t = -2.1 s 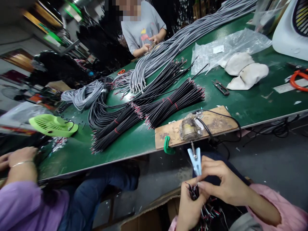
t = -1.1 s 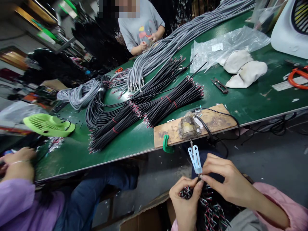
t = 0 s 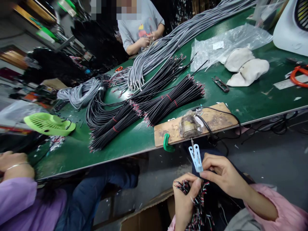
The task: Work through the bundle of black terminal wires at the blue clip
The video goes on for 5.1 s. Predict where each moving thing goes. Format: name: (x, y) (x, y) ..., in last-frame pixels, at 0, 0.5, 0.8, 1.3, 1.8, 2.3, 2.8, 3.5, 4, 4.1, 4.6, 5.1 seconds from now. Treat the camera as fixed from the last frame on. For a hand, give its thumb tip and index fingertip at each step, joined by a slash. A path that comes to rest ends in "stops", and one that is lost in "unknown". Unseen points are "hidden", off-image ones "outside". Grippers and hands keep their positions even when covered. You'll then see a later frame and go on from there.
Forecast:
bundle of black terminal wires: (196, 199) (192, 197) (194, 199) (192, 197) (194, 189) (196, 198) (194, 196) (195, 197) (192, 191) (193, 188) (194, 195) (198, 193)
left hand: (200, 178)/(200, 189) (194, 178)/(198, 190) (196, 180)/(199, 190) (198, 184)/(196, 186) (201, 176)/(201, 180) (203, 181)/(200, 192) (196, 181)/(196, 187) (198, 182)/(202, 191) (199, 180)/(199, 181) (201, 178)/(201, 179) (200, 180)/(201, 185) (197, 177)/(195, 180)
right hand: (199, 173)/(203, 179) (203, 177)/(201, 180) (202, 175)/(200, 179) (197, 150)/(190, 162) (199, 142)/(192, 159) (196, 175)/(197, 177) (199, 174)/(201, 181) (199, 176)/(202, 182) (194, 145)/(191, 158) (194, 145)/(190, 158) (201, 157)/(197, 160) (197, 170)/(198, 177)

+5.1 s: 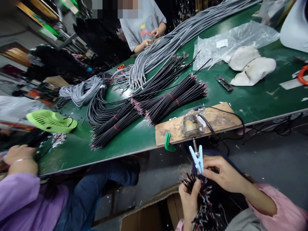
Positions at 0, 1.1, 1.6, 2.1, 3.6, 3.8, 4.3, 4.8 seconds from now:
bundle of black terminal wires: (199, 194) (200, 198) (194, 198) (196, 197) (198, 194) (195, 195) stops
left hand: (199, 178)/(196, 180) (203, 181)/(204, 191) (198, 185)/(200, 195) (201, 183)/(203, 187) unknown
right hand: (199, 170)/(200, 177) (206, 171)/(204, 178) (201, 178)/(198, 181) (202, 174)/(201, 180) (199, 176)/(201, 183) (203, 176)/(205, 183) (204, 176)/(201, 182) (202, 184)/(200, 182)

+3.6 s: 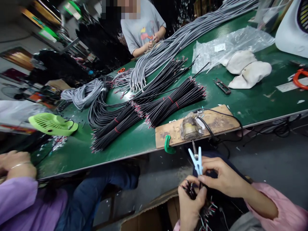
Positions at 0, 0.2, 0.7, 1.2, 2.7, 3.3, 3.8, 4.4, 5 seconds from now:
bundle of black terminal wires: (197, 196) (195, 198) (194, 199) (193, 198) (196, 195) (194, 200) (195, 201) (198, 201) (186, 202)
right hand: (198, 178)/(200, 185) (202, 178)/(205, 185) (203, 178)/(200, 184) (200, 186)/(199, 184) (198, 180)/(199, 182) (199, 175)/(198, 181) (203, 177)/(201, 182) (200, 179)/(202, 182) (193, 153)/(204, 167)

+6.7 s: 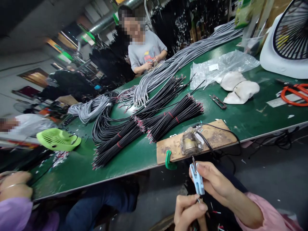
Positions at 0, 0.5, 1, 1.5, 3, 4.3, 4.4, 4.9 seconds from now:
bundle of black terminal wires: hidden hidden (204, 222) (199, 224) (203, 225) (191, 226) (192, 222) (196, 221)
right hand: (196, 165)/(193, 178) (205, 166)/(197, 174) (196, 209)/(197, 208) (204, 194)/(206, 204) (203, 190)/(207, 200) (193, 169)/(193, 181) (193, 167)/(191, 181) (208, 188)/(201, 191)

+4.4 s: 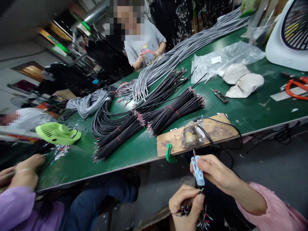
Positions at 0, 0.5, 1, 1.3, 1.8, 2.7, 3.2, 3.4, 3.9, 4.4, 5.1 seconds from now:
bundle of black terminal wires: (193, 210) (196, 210) (203, 209) (200, 208) (200, 211) (196, 210) (188, 215) (188, 205) (189, 206) (196, 210) (197, 211)
left hand: (201, 194)/(201, 195) (204, 193)/(207, 198) (209, 190)/(203, 195) (198, 191)/(201, 196) (202, 194)/(205, 202) (199, 196)/(207, 207) (202, 200)/(203, 199) (202, 192)/(204, 192) (203, 192)/(208, 201) (201, 192)/(205, 200) (205, 194)/(209, 199)
right hand: (194, 159)/(192, 173) (208, 180)/(201, 182) (196, 190)/(198, 193) (200, 183)/(202, 190) (202, 185)/(200, 191) (201, 193)/(202, 195) (195, 162)/(200, 174) (195, 159)/(192, 173) (206, 163)/(202, 170) (199, 181)/(206, 190) (200, 187)/(204, 193)

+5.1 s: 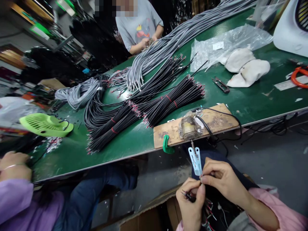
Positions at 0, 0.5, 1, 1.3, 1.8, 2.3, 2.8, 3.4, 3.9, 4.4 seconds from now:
bundle of black terminal wires: (194, 199) (193, 201) (186, 195) (187, 194) (199, 197) (197, 199) (196, 204) (191, 202) (189, 201) (185, 203)
left hand: (202, 184)/(206, 188) (203, 185)/(206, 191) (199, 184)/(197, 184) (201, 182)/(201, 183) (203, 182)/(199, 186) unknown
right hand: (198, 177)/(202, 183) (203, 180)/(206, 186) (193, 148)/(191, 163) (202, 146)/(192, 162) (196, 183)/(198, 183) (200, 178)/(202, 185) (201, 179)/(202, 188) (202, 182)/(199, 185) (199, 180)/(199, 183) (194, 150)/(190, 162)

